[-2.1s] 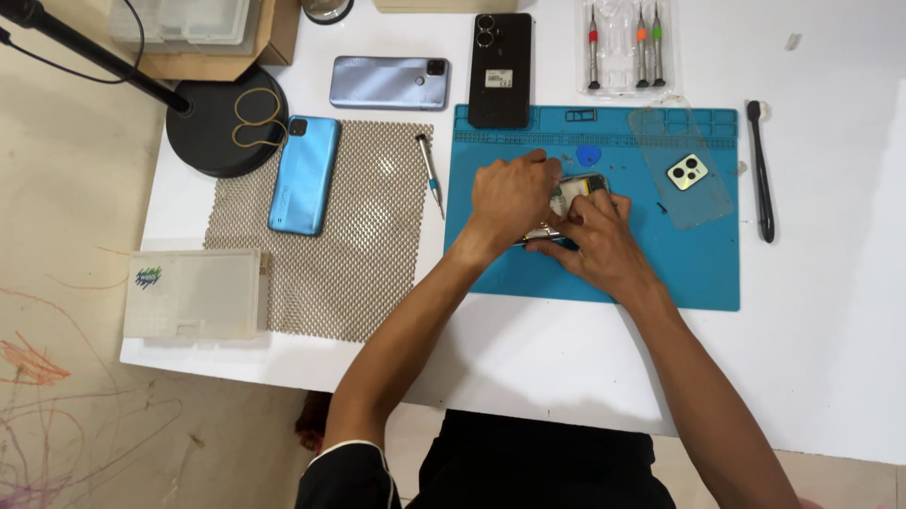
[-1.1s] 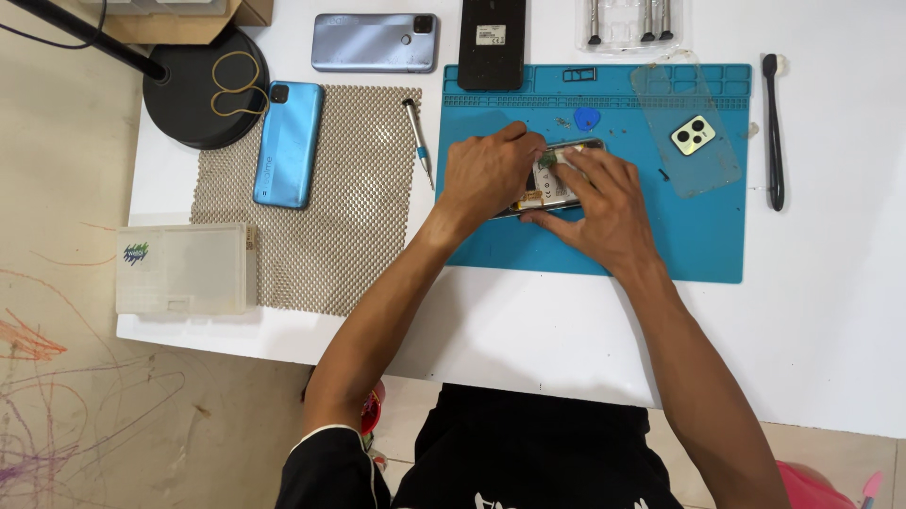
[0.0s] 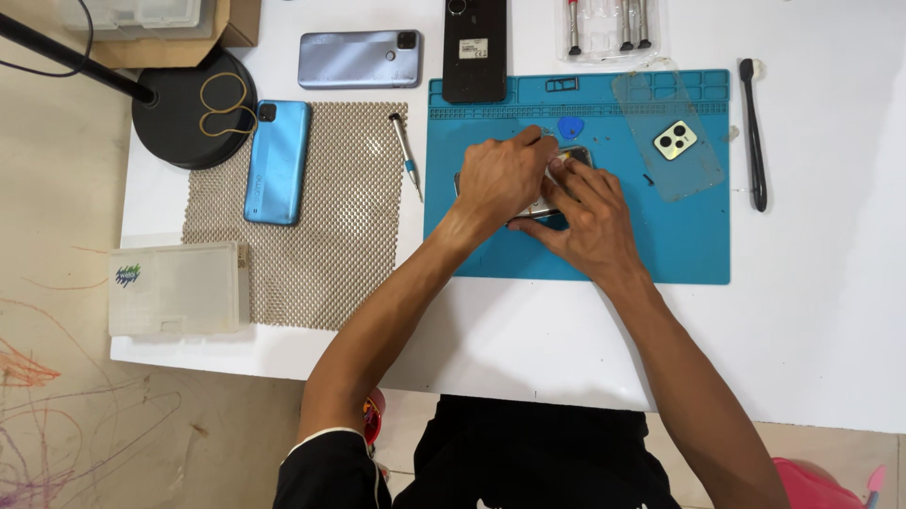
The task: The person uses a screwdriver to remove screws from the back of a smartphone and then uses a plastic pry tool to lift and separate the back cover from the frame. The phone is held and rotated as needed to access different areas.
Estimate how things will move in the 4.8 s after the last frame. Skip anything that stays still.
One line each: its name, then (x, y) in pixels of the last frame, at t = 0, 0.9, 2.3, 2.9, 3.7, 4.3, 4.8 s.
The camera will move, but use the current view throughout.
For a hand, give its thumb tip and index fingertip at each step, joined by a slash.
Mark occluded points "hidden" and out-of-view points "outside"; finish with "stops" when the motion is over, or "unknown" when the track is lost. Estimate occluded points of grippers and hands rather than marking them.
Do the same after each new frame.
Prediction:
left hand: (543, 165)/(539, 157) (557, 163)/(549, 153) (561, 162)/(557, 157) (563, 167)/(560, 159) (568, 167)/(568, 161) (567, 168)/(569, 157) (566, 162)/(562, 151)
right hand: (514, 232)/(542, 185) (517, 233)/(543, 197) (520, 228)/(543, 206) stops

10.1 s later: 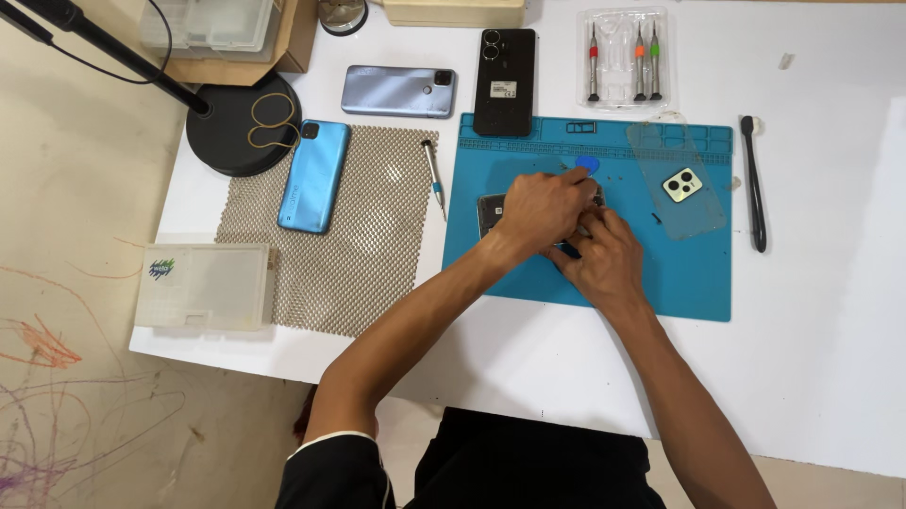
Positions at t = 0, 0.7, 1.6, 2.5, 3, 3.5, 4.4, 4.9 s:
opened smartphone with exposed battery: (542, 219) (540, 219) (544, 217) (548, 215) (561, 188) (564, 164) (572, 162) (594, 179)
yellow precision screwdriver: hidden hidden hidden hidden (473, 162) (492, 171) (522, 189) (529, 197)
left hand: (582, 206)/(577, 200) (586, 205)/(583, 198) (583, 202)/(576, 200) (493, 261)/(475, 209) (512, 184)/(489, 164) (525, 163)/(503, 173) (568, 203)/(534, 192) (561, 190)/(539, 202)
right hand: (543, 249)/(566, 234) (543, 251)/(567, 234) (539, 252)/(563, 232) (584, 218)/(610, 187) (602, 201)/(607, 186) (635, 186)/(607, 181) (609, 199)/(597, 199) (580, 219)/(596, 196)

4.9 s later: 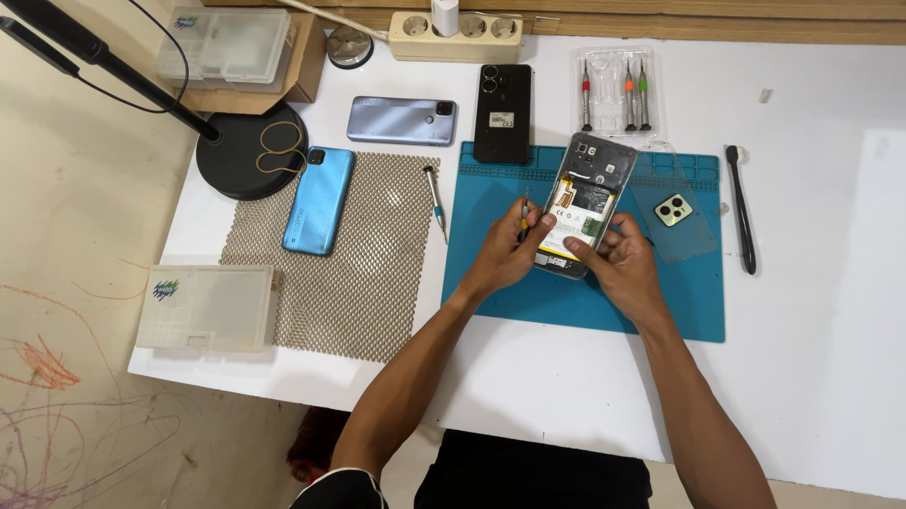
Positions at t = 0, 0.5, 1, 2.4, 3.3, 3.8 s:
opened smartphone with exposed battery: (585, 206) (579, 239) (580, 222) (587, 222) (565, 237) (494, 174)
yellow precision screwdriver: (524, 223) (515, 228) (485, 205) (491, 210) (475, 213) (404, 193)
left hand: (554, 216)/(533, 228) (548, 227)/(521, 237) (520, 206)/(493, 211) (517, 211)/(497, 213) (510, 214)/(481, 219) (429, 169)/(405, 190)
right hand: (573, 244)/(588, 223) (626, 218)/(631, 194) (621, 221)/(638, 190) (656, 212)/(641, 206) (630, 219)/(611, 216) (510, 311)/(494, 269)

